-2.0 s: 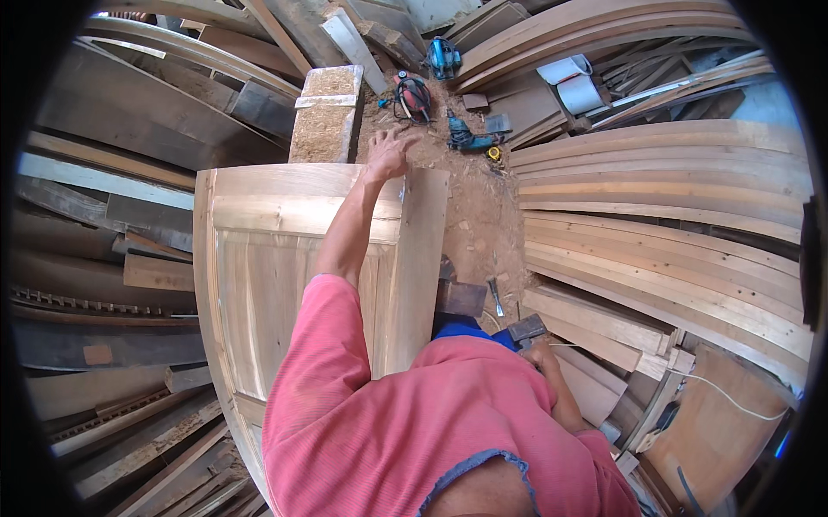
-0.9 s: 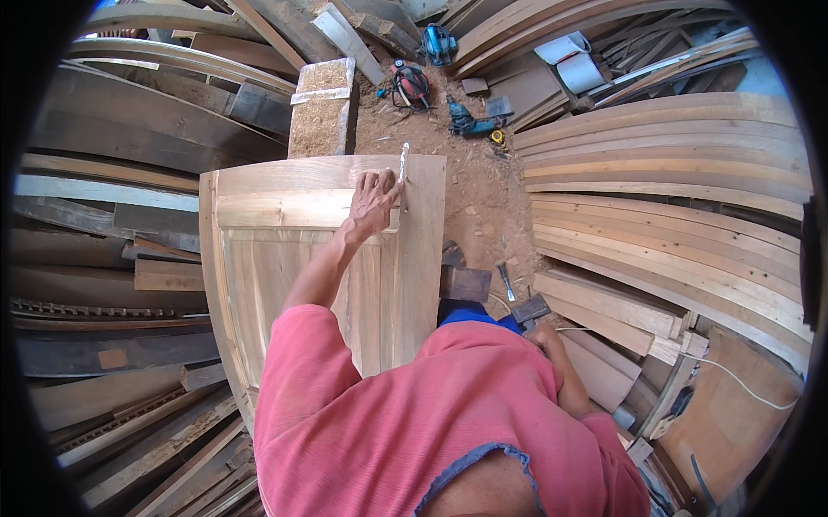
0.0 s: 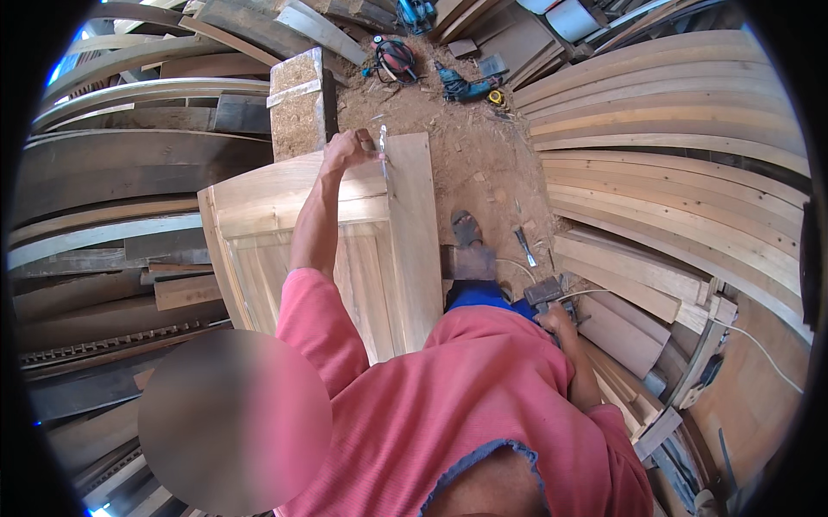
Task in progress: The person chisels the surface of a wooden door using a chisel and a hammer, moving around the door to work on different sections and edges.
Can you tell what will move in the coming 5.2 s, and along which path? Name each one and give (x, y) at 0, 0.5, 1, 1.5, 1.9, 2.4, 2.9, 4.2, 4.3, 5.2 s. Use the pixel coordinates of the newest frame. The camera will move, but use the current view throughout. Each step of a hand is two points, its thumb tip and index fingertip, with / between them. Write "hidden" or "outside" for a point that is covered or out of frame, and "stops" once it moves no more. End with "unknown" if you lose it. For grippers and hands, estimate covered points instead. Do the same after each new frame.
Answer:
dark square-headed mallet: (545, 296) (544, 302) (551, 310) (538, 263) (521, 231) (524, 222) (568, 238) (606, 258) (614, 246) (572, 241)
wide chisel with dark handle: hidden hidden (548, 346) (542, 298) (545, 283) (548, 260) (552, 227) (450, 179) (451, 180) (448, 190)
left hand: (381, 160)/(366, 146) (373, 141)/(359, 141) (364, 165)/(323, 150) (350, 200)/(318, 173) (344, 215)/(327, 182) (335, 225)/(330, 199) (409, 221)/(361, 179) (470, 184)/(467, 169) (471, 186)/(468, 171) (467, 198)/(463, 184)
right hand: (535, 318)/(545, 305) (531, 322)/(539, 321) (539, 322)/(544, 327) (540, 278)/(543, 270) (517, 246)/(526, 241) (519, 235)/(527, 225) (552, 231)/(552, 217) (608, 225)/(603, 225) (624, 215)/(614, 216) (562, 210)/(562, 213)

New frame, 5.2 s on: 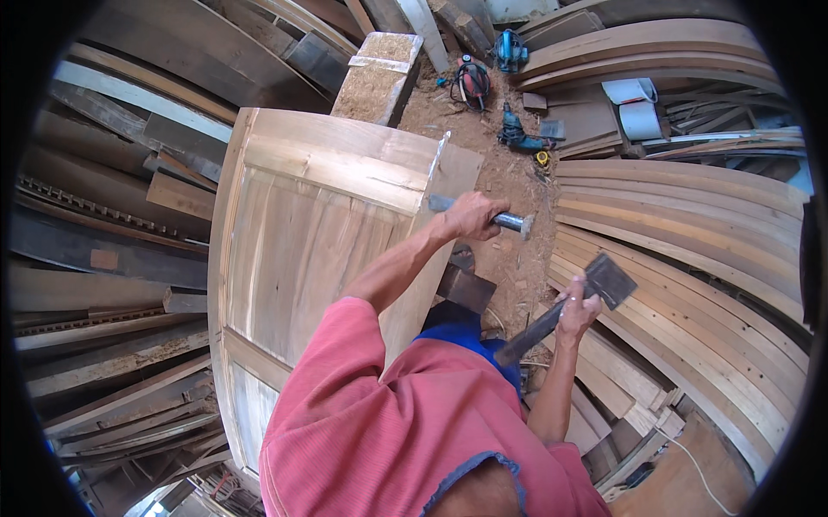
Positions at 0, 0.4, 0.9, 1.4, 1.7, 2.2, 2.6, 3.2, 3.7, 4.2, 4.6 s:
dark square-headed mallet: (571, 306) (531, 300) (597, 316) (542, 271) (558, 282) (551, 298) (547, 242) (477, 200) (488, 199) (397, 161) (382, 158)
wide chisel with dark handle: (481, 215) (459, 220) (494, 191) (493, 190) (490, 190) (410, 205) (422, 220) (424, 266) (388, 225) (281, 111) (280, 109)
left hand: (495, 229)/(497, 216) (474, 236)/(478, 223) (509, 204)/(514, 196) (505, 203)/(509, 194) (502, 202)/(507, 194) (439, 209)/(428, 163) (440, 216)/(438, 183) (445, 256)/(421, 216) (409, 219)/(406, 191) (300, 108)/(300, 100) (293, 108)/(294, 100)
right hand: (573, 275)/(571, 278) (518, 282)/(523, 286) (603, 289)/(605, 290) (551, 250)/(552, 256) (553, 254)/(553, 257) (535, 289)/(539, 287) (526, 230)/(534, 228) (471, 212)/(482, 207) (464, 192)/(474, 197) (384, 169)/(390, 159) (366, 168)/(376, 159)

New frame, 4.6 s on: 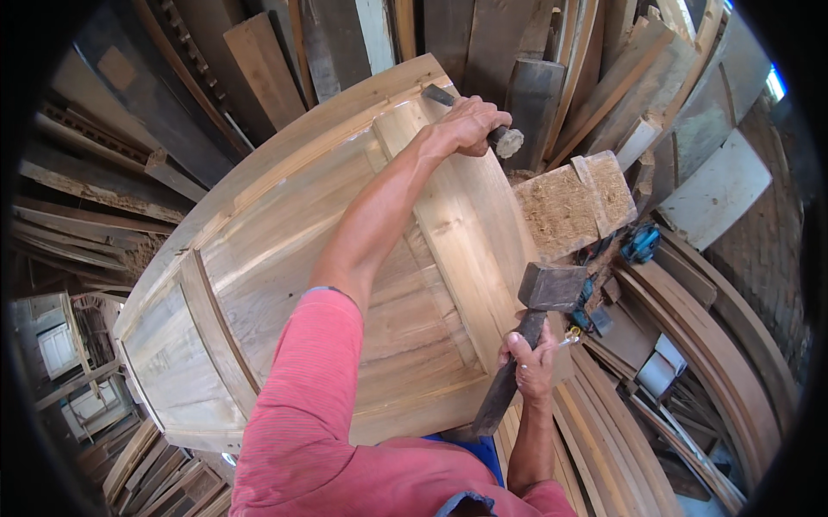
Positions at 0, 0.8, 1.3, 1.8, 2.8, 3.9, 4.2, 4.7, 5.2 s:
dark square-headed mallet: (529, 336) (494, 262) (551, 280) (452, 233) (498, 326) (270, 416) (229, 420) (201, 365) (205, 336)
wide chisel with dark handle: (472, 118) (448, 123) (432, 133) (413, 128) (368, 352) (229, 410) (240, 405) (245, 405) (249, 397)
left hand: (486, 135)/(496, 130) (464, 144)/(471, 133) (451, 153)/(451, 140) (430, 150)/(432, 140) (395, 354)/(402, 340) (219, 390)/(222, 394) (230, 385)/(233, 386) (242, 393)/(236, 387) (245, 384)/(240, 377)
right hand: (512, 334)/(519, 317) (480, 248)/(487, 254) (538, 266)/(547, 259) (453, 227)/(462, 229) (486, 301)/(490, 305) (256, 409)/(258, 397) (218, 411)/(216, 399) (193, 367)/(202, 359) (200, 344)/(203, 339)

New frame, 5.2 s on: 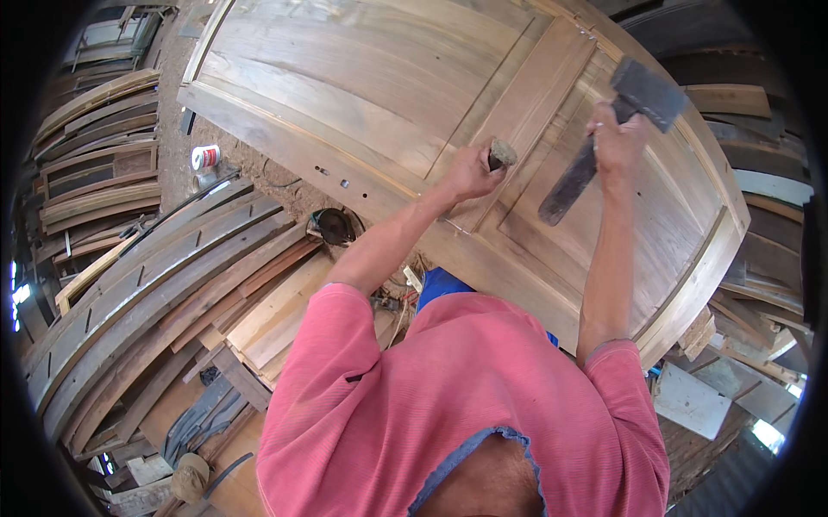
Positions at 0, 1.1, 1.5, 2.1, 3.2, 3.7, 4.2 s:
dark square-headed mallet: (612, 133) (602, 185) (626, 175) (568, 202) (581, 269) (584, 261) (612, 225)
wide chisel with dark handle: (480, 174) (477, 178) (495, 192) (485, 212) (512, 129) (603, 77) (605, 73)
left hand: (504, 166)/(501, 152) (505, 153)/(496, 154) (522, 183)/(515, 170) (519, 200)/(513, 186) (537, 154)/(543, 147) (603, 109)/(622, 115) (603, 103)/(621, 100)
right hand: (580, 115)/(585, 116) (580, 172)/(584, 165) (600, 160)/(610, 163) (562, 202)/(567, 191) (572, 250)/(577, 254) (587, 242)/(586, 247) (619, 207)/(623, 202)

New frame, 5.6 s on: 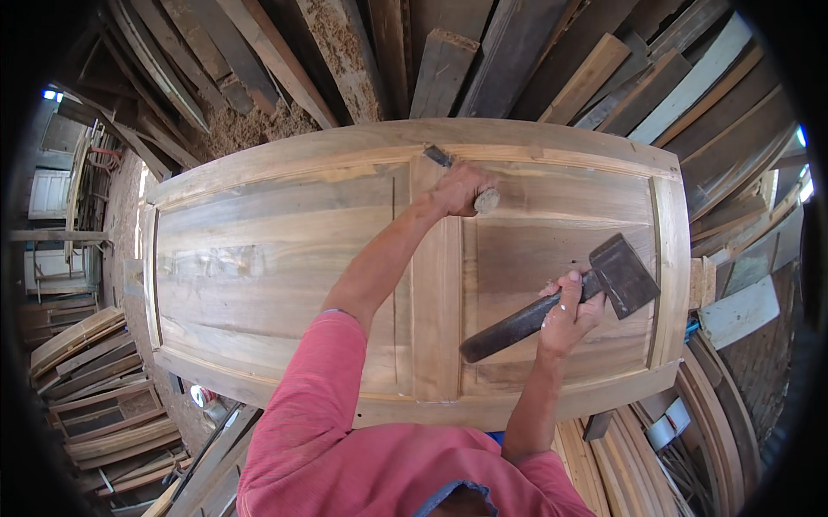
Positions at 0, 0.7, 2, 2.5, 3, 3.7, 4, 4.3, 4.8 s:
dark square-headed mallet: (569, 300) (474, 271) (490, 319) (491, 319) (496, 302) (385, 344) (363, 345) (365, 338) (317, 355)
wide chisel with dark handle: (461, 178) (442, 171) (387, 193) (345, 195) (346, 417) (359, 407) (307, 452) (280, 450) (196, 395)
left hand: (480, 206)/(488, 193) (455, 202)/(466, 191) (426, 182)/(421, 147) (382, 193)/(377, 179) (363, 403)/(348, 383) (375, 415)/(372, 411) (319, 451)/(318, 445) (281, 443)/(282, 441) (184, 376)/(185, 372)
right hand: (571, 270)/(574, 271) (464, 255)/(472, 257) (479, 294)/(481, 303) (482, 293)/(482, 304) (483, 272)/(485, 280) (361, 338)/(365, 334) (338, 331)/(345, 328) (345, 329)/(353, 327) (297, 345)/(305, 337)

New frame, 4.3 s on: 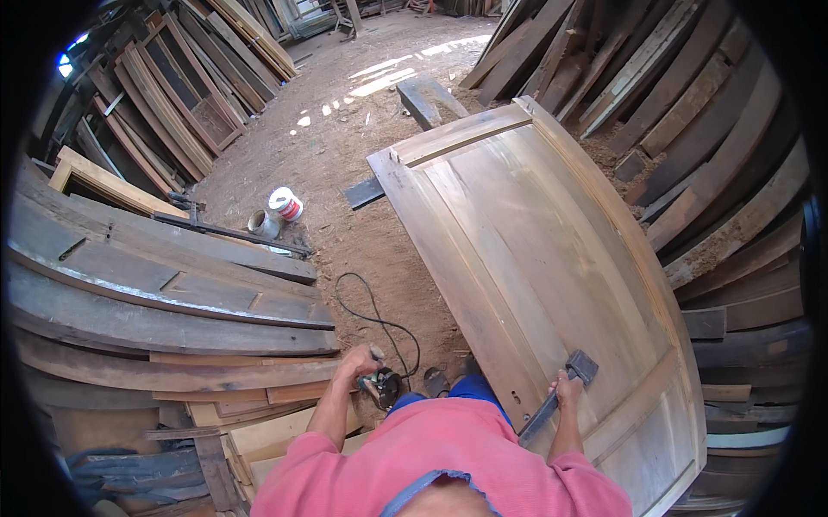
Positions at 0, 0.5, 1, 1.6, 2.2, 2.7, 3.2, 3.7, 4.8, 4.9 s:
dark square-headed mallet: (564, 389) (546, 368) (506, 213) (504, 130) (494, 135) (495, 157) (468, 142) (385, 77) (350, 125) (336, 125)
wide chisel with dark handle: (366, 368) (410, 254) (410, 119) (424, 144) (423, 137) (432, 148) (364, 142) (352, 163) (365, 164) (361, 165)
left hand: (383, 367)/(376, 364) (436, 234)/(426, 228) (434, 105)/(430, 106) (444, 139)/(442, 135) (446, 130)/(442, 130) (456, 147)/(455, 146) (354, 125)/(350, 126) (342, 160)/(338, 161) (363, 158)/(362, 160) (359, 161)/(358, 163)
right hand: (561, 371)/(563, 375) (542, 347)/(547, 348) (502, 195)/(506, 201) (510, 113)/(511, 118) (484, 127)/(489, 130) (484, 146)/(491, 151) (452, 136)/(458, 140) (369, 81)/(377, 84) (341, 139)/(342, 134) (328, 135)/(330, 130)

